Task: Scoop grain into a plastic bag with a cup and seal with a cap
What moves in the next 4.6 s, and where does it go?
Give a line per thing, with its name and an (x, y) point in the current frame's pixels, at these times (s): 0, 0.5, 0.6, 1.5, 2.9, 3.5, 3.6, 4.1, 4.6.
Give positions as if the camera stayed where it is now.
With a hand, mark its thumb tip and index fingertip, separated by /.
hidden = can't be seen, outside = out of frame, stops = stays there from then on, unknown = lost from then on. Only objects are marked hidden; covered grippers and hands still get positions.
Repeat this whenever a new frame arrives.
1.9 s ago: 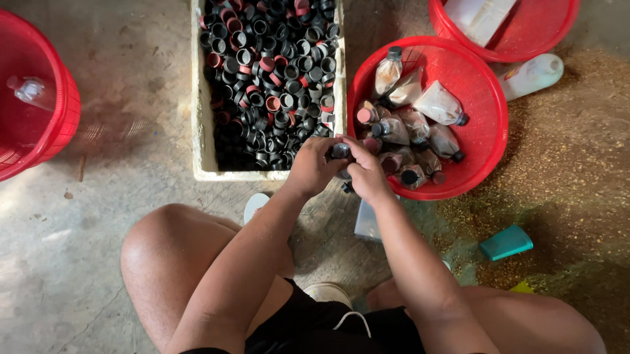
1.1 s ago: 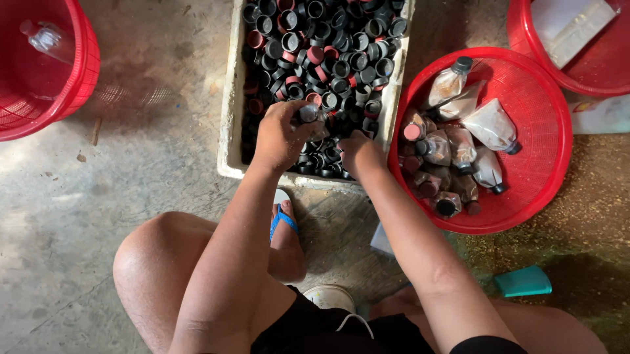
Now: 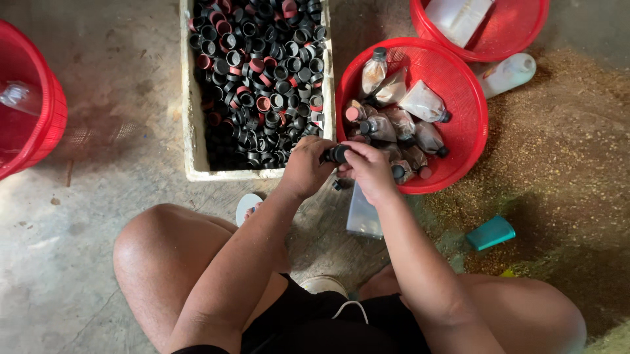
grain-filled pouch with bottle neck: (336, 165) (335, 169) (335, 174) (343, 183) (399, 181) (430, 165) (432, 162) (402, 152) (431, 159)
black bottle cap: (339, 153) (338, 161) (334, 165) (343, 176) (414, 177) hidden hidden hidden hidden
left hand: (334, 162)/(334, 144) (338, 172)/(336, 152) (340, 174)/(334, 155) (354, 192)/(347, 168) (412, 176)/(401, 178) (457, 151)/(449, 152) (459, 151)/(450, 150) (412, 142)/(403, 150) (443, 167)/(440, 153)
right hand: (345, 152)/(342, 144) (339, 158)/(336, 147) (336, 162)/(336, 152) (342, 176)/(341, 162) (402, 179)/(402, 173) (447, 155)/(448, 149) (447, 152)/(449, 146) (406, 152)/(406, 146) (433, 177)/(436, 169)

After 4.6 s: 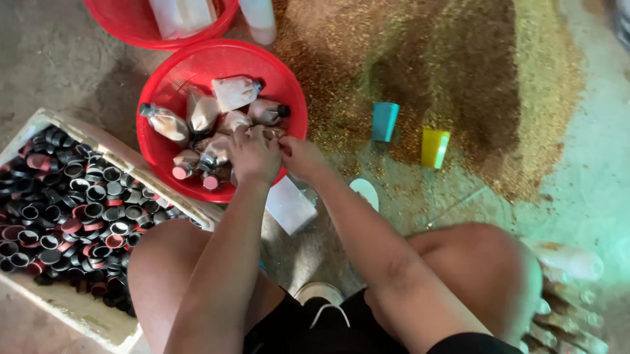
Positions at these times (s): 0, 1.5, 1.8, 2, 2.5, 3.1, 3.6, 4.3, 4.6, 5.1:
clear plastic bag: (289, 205) (288, 206) (289, 205) (288, 199) (330, 206) (328, 189) (327, 187) (336, 184) (333, 183) (345, 177)
left hand: (274, 141)/(261, 133) (302, 220)/(300, 222) (308, 224)/(303, 224) (307, 223)/(303, 223) (340, 222)/(336, 226) (322, 166)/(324, 166) (333, 181)/(325, 180) (340, 187)/(329, 184) (333, 209)/(318, 161) (313, 197)/(308, 194)
right hand: (278, 153)/(278, 141) (308, 221)/(313, 217) (307, 223)/(313, 215) (310, 211)/(314, 208) (334, 206)/(333, 206) (338, 203)/(337, 178) (355, 170)/(357, 153) (342, 185)/(356, 176) (351, 180)/(354, 182) (366, 190)/(372, 190)

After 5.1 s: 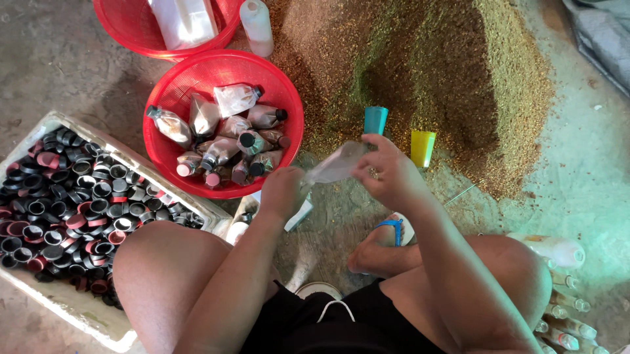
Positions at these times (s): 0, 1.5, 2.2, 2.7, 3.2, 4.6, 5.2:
clear plastic bag: (336, 164) (329, 181) (321, 183) (323, 187) (327, 185) (340, 115) (339, 120)
teal plastic cup: (375, 121) (375, 121) (375, 121) (375, 121) (375, 121) (351, 120) (358, 96)
left hand: (307, 189)/(302, 186) (321, 193)/(316, 196) (321, 185)/(311, 188) (312, 185)/(311, 185) (318, 183)/(317, 185) (337, 118)/(332, 120) (329, 121)/(325, 123)
right hand: (355, 172)/(361, 172) (335, 186)/(336, 171) (336, 191)/(322, 181) (333, 189)/(319, 175) (336, 184)/(334, 184) (343, 129)/(361, 127) (347, 103)/(371, 93)

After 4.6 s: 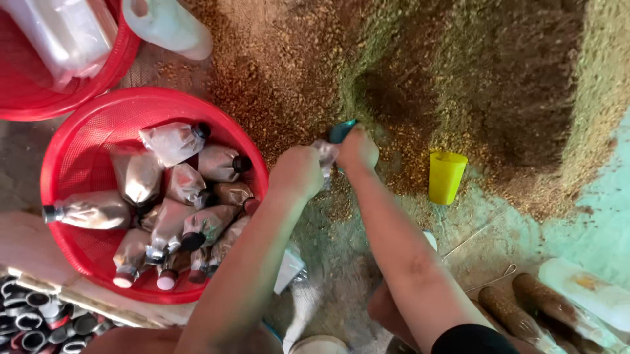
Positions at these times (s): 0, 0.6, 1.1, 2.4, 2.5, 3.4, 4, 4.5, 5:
clear plastic bag: (324, 160) (324, 162) (325, 162) (323, 217) (325, 217) (329, 215) (329, 213) (328, 213) (327, 206)
teal plastic cup: (343, 133) (349, 116) (360, 122) (350, 228) (346, 221) (342, 225) (338, 219) (334, 222) (333, 223)
left hand: (318, 169)/(313, 165) (308, 167)/(304, 167) (311, 168)/(309, 155) (311, 215)/(317, 210) (313, 215)/(319, 208) (324, 220)/(327, 212) (327, 215)/(332, 208) (330, 209)/(331, 209) (332, 204)/(331, 205)
right hand: (333, 145)/(358, 134) (333, 126)/(369, 101) (339, 133)/(363, 114) (350, 244)/(342, 202) (346, 236)/(338, 201) (351, 232)/(338, 206) (352, 229)/(336, 202) (348, 230)/(334, 205) (346, 231)/(331, 204)

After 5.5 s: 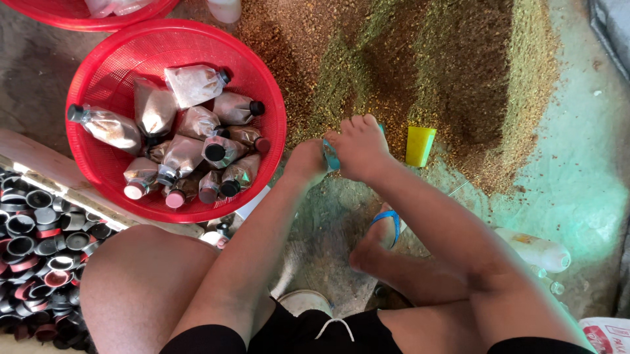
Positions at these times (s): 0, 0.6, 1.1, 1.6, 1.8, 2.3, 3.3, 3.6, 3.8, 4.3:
clear plastic bag: (324, 157) (321, 151) (319, 147) (317, 148) (311, 151) (316, 149) (316, 157) (314, 162) (311, 168) (315, 173)
teal plastic cup: (335, 155) (351, 142) (355, 148) (345, 140) (335, 110) (336, 127) (354, 132) (359, 140) stops
left hand: (328, 157)/(328, 156) (316, 154)/(315, 156) (310, 150)/(311, 137) (313, 153)/(312, 142) (305, 154)/(306, 144) (312, 150)/(313, 142) (309, 159)/(310, 146) (310, 163)/(310, 151) (312, 173)/(309, 166) (314, 174)/(311, 169)
right hand: (344, 160)/(333, 143) (347, 165)/(343, 125) (343, 155)/(370, 134) (335, 151)/(358, 129) (326, 124)/(346, 104) (347, 146)/(329, 113) (356, 141)/(358, 130) (321, 169)/(327, 167) (321, 171)/(329, 174) (330, 176)/(331, 176)

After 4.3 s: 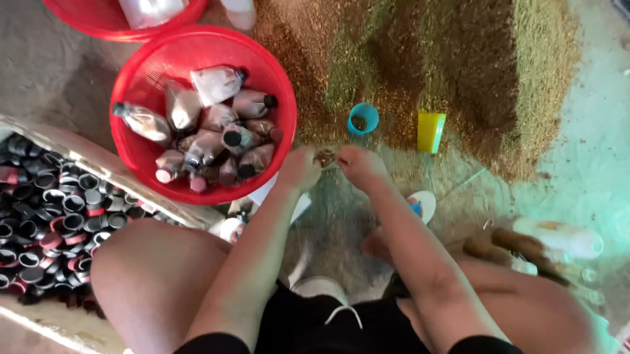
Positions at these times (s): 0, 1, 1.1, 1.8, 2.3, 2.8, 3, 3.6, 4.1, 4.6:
clear plastic bag: (326, 158) (328, 160) (328, 161) (327, 162) (333, 167) (331, 160) (334, 147) (333, 162) (334, 178) (322, 170)
left hand: (324, 157)/(322, 154) (317, 161)/(314, 166) (318, 159)/(311, 164) (315, 160)/(313, 163) (316, 165)/(314, 168) (313, 155)/(310, 160) (324, 150)/(319, 151) (331, 154)/(331, 163) (323, 171)/(330, 170) (312, 158)/(294, 138)
right hand: (340, 161)/(342, 162) (340, 157)/(345, 162) (343, 161)/(346, 163) (343, 158)/(349, 165) (345, 169)/(350, 169) (347, 153)/(351, 160) (350, 151)/(349, 147) (342, 161)/(343, 155) (351, 171)/(351, 167) (337, 173)/(335, 153)

